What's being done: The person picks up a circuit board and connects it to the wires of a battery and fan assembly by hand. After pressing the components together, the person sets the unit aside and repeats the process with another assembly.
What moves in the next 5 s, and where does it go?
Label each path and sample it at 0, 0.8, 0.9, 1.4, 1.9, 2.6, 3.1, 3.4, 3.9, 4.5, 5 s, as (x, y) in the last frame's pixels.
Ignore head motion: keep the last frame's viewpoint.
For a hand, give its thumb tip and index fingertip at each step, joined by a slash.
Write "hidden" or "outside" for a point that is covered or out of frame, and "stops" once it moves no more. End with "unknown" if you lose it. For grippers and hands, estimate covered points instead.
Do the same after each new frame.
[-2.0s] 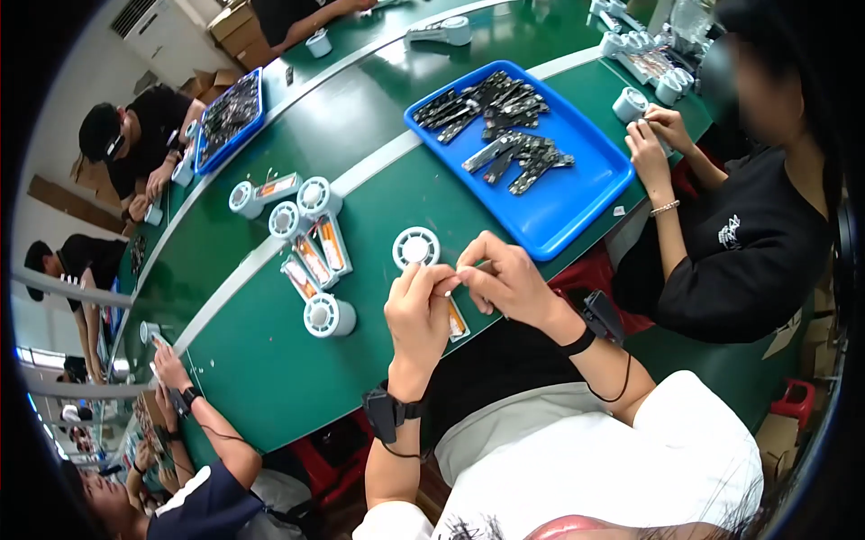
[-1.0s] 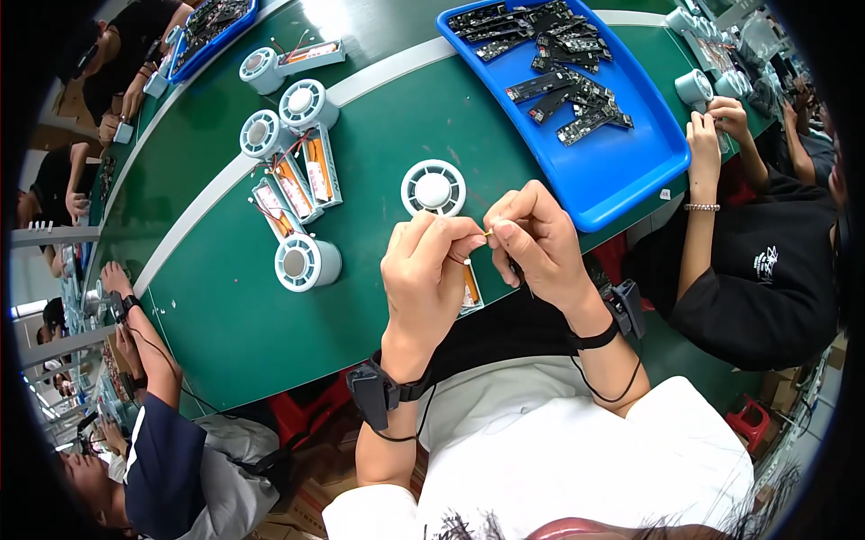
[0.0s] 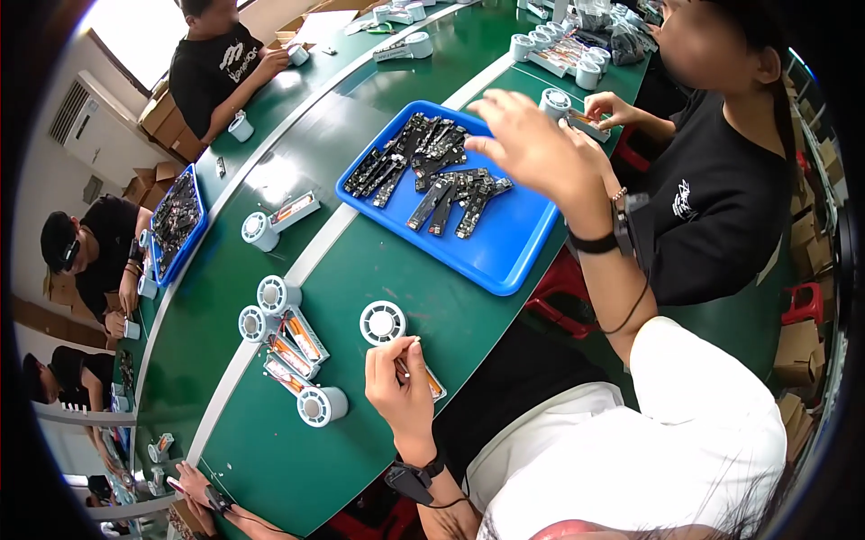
narrow black circuit board: (490, 239) (520, 118) (523, 105) (523, 105) (523, 105) (523, 105) (523, 105) (523, 105) (523, 105) (523, 105) hidden
left hand: (414, 341)/(410, 341) (409, 345)/(403, 341) (406, 350)/(400, 347) (396, 365)/(387, 363) (386, 378)/(380, 375) (396, 378)/(390, 384) (400, 369)/(389, 371) (403, 372)/(391, 369) stops
right hand: (461, 142)/(461, 123) (414, 349)/(406, 336) (409, 351)/(401, 337) (402, 365)/(406, 355) (402, 372)/(408, 363) (404, 370)/(411, 362) (406, 363)/(404, 357) (410, 368)/(406, 359) (416, 368)/(410, 360) (415, 369)/(404, 358) (415, 369)/(411, 363)

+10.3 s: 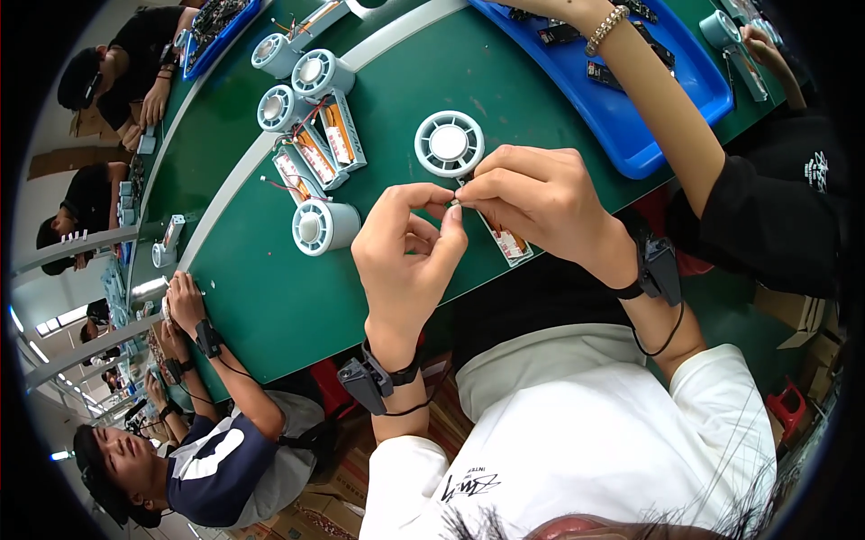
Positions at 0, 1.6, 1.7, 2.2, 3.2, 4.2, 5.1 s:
light blue handheld fan assembly with orange battery and wires: (465, 180) (461, 181) (462, 181) (458, 184) (468, 180) (464, 193) (466, 198)
left hand: (451, 213)/(441, 204) (453, 224)/(441, 228) (452, 224)/(439, 228) (445, 230)/(435, 235) (486, 204)/(477, 181) (480, 200)/(476, 184) (481, 206)/(478, 200)
right hand: (472, 201)/(473, 191) (474, 221)/(475, 212) (475, 222)/(474, 213) (474, 223)/(470, 215) (486, 191)/(479, 175) (488, 201)/(481, 179) (496, 205)/(482, 189)

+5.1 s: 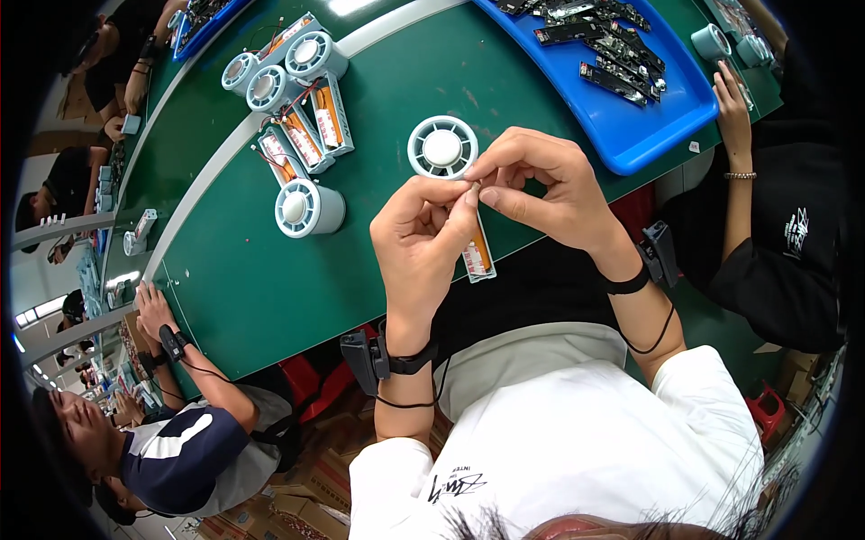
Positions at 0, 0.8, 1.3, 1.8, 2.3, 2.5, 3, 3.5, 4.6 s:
left hand: (471, 194)/(468, 188) (467, 191)/(465, 183) (480, 192)/(481, 175) (483, 191)/(477, 185) (483, 194)/(478, 194) (484, 193)/(478, 196) (477, 186)/(472, 189) (450, 195)/(448, 197) (435, 203)/(432, 187)
right hand: (485, 195)/(473, 178) (481, 189)/(473, 175) (480, 193)/(480, 170) (487, 193)/(509, 188) (491, 187)/(519, 191) (494, 184)/(516, 191) (515, 181)/(513, 177) (547, 302)/(575, 274) outside

